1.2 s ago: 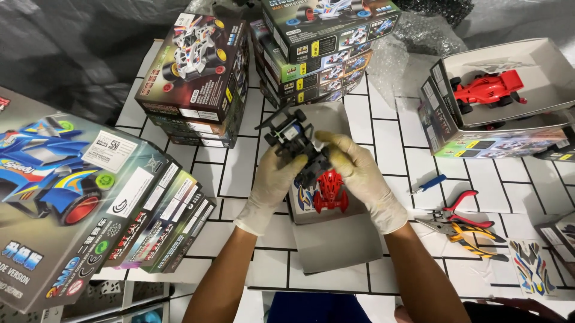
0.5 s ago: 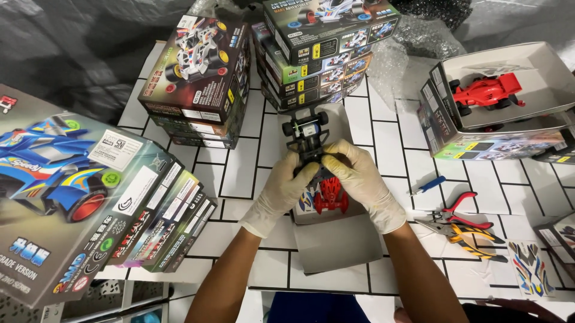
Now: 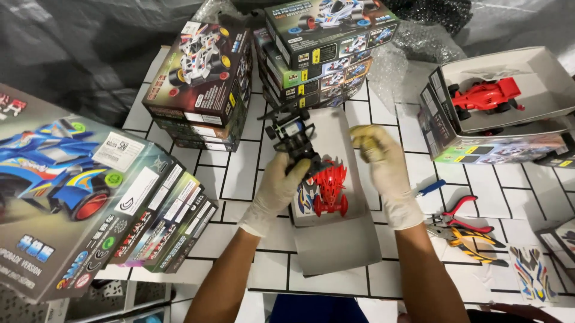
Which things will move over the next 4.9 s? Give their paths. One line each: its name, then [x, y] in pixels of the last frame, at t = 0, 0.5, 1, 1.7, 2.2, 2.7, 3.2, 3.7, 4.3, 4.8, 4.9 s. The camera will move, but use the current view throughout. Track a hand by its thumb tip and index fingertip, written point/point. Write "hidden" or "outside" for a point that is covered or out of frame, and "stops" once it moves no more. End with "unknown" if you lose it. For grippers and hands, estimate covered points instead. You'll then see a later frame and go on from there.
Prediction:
black toy car chassis: [296, 144] [337, 128] [311, 168] [308, 163] stops
metal axle with black wheel: hidden hidden [293, 154] [300, 171] [299, 167] [299, 165] [300, 164] [301, 165] [301, 167] [303, 170] [303, 175]
small black wheel: hidden hidden hidden [320, 164] [318, 160] [317, 160] [318, 160] [318, 160] [344, 149] hidden hidden
left hand: [315, 162]/[310, 156] [298, 160]/[306, 145] [295, 162]/[301, 140] [319, 165]/[316, 157] [306, 159]/[312, 148] [308, 157]/[307, 156] [308, 158]/[307, 159] [310, 159]/[310, 159] [306, 164]/[313, 155] [305, 178]/[298, 136] [305, 178]/[288, 128]
right hand: [361, 134]/[352, 137] [345, 143]/[346, 151] [323, 161]/[331, 166] [307, 169]/[311, 158] [311, 166]/[321, 154] [316, 160]/[319, 157] [316, 158]/[315, 153] [316, 159]/[321, 160] [351, 149]/[343, 146] [319, 161]/[314, 162] [310, 169]/[308, 175]

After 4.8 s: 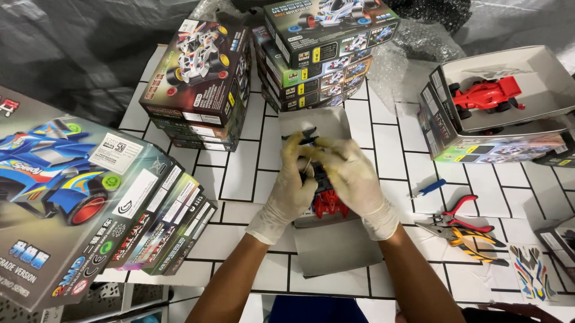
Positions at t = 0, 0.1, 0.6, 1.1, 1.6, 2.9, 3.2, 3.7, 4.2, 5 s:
black toy car chassis: [311, 162] [311, 162] [311, 162] [311, 162] [311, 162] [311, 162] [311, 162] [311, 162] [311, 162] [318, 153]
metal axle with black wheel: [305, 170] [305, 176] [314, 169] [315, 173] [289, 187] [316, 145] [323, 148] hidden hidden hidden
left hand: [307, 178]/[301, 136] [308, 179]/[291, 128] [319, 170]/[319, 136] [323, 173]/[311, 175] [298, 184]/[297, 178] [330, 141]/[326, 140] [334, 143]/[331, 145] [306, 136]/[309, 131] [298, 145]/[298, 136] [300, 135]/[306, 133]
right hand: [322, 161]/[317, 163] [313, 169]/[311, 175] [321, 161]/[322, 165] [324, 169]/[322, 170] [349, 131]/[347, 133] [337, 141]/[340, 143] [341, 144]/[340, 142] [350, 136]/[343, 133] [327, 159]/[326, 150] [324, 157]/[327, 149]

